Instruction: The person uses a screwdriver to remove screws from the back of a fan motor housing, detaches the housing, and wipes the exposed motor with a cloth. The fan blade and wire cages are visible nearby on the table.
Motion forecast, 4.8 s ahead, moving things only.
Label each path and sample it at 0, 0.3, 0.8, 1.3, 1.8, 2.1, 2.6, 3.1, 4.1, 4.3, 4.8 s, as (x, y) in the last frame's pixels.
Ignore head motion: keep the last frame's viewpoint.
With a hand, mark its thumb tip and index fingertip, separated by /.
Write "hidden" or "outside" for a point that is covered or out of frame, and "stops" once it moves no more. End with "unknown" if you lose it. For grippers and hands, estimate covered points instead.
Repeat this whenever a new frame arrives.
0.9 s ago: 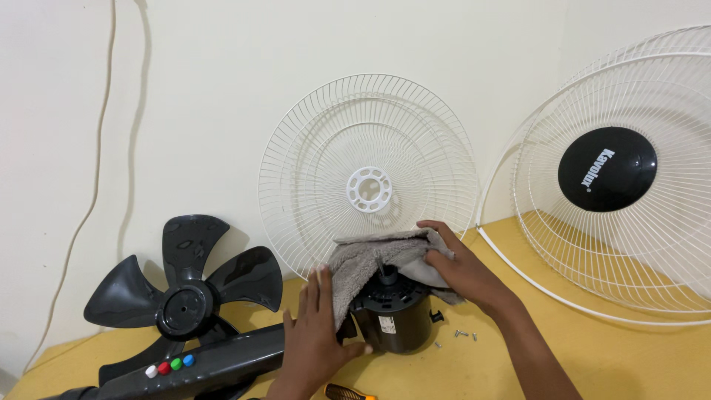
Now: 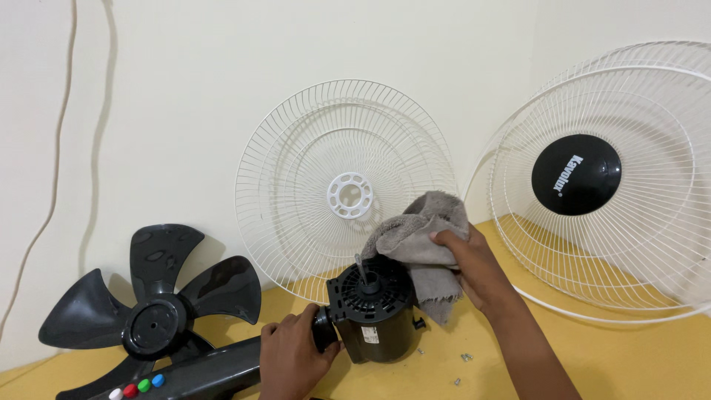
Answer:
gray cleaning cloth: (424, 247) (432, 244) (390, 236) (364, 279) (372, 299) (379, 293) (378, 271) (441, 259) (371, 289) (392, 273) (430, 269)
black fan motor with stand column: (253, 360) (240, 349) (245, 343) (263, 352) (269, 358) (267, 361) (260, 358) (253, 341) (246, 342) (238, 334) (237, 328)
left hand: (342, 346)/(319, 306) (331, 327)/(307, 286) (329, 321)/(316, 289) (328, 339)/(327, 318) (338, 341)/(337, 330) (334, 343)/(340, 329) (346, 347)/(337, 318) (345, 324)/(336, 292) (326, 311)/(320, 279) (325, 308)/(318, 263) (331, 300)/(316, 261)
right hand: (437, 235)/(434, 222) (453, 226)/(434, 226) (419, 238)/(407, 224) (382, 268)/(380, 279) (364, 309)/(362, 272) (386, 259)/(396, 274) (398, 255)/(395, 258) (433, 211)/(437, 217) (386, 388)/(369, 357) (384, 378)/(379, 342) (431, 273)/(427, 259)

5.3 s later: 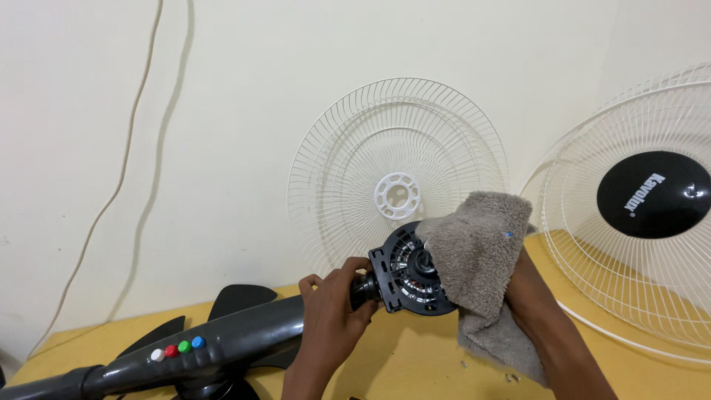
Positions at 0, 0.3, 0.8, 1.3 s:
gray cleaning cloth: (483, 272) (494, 294) (461, 295) (592, 255)
black fan motor with stand column: (291, 320) (291, 322) (294, 329) (304, 334)
left hand: (381, 303)/(371, 267) (383, 308)/(372, 271) (383, 317)/(375, 277) (386, 334)/(382, 290)
right hand: (480, 238)/(472, 236) (468, 252)/(459, 255) (475, 243)/(468, 249) (621, 219)/(621, 217)

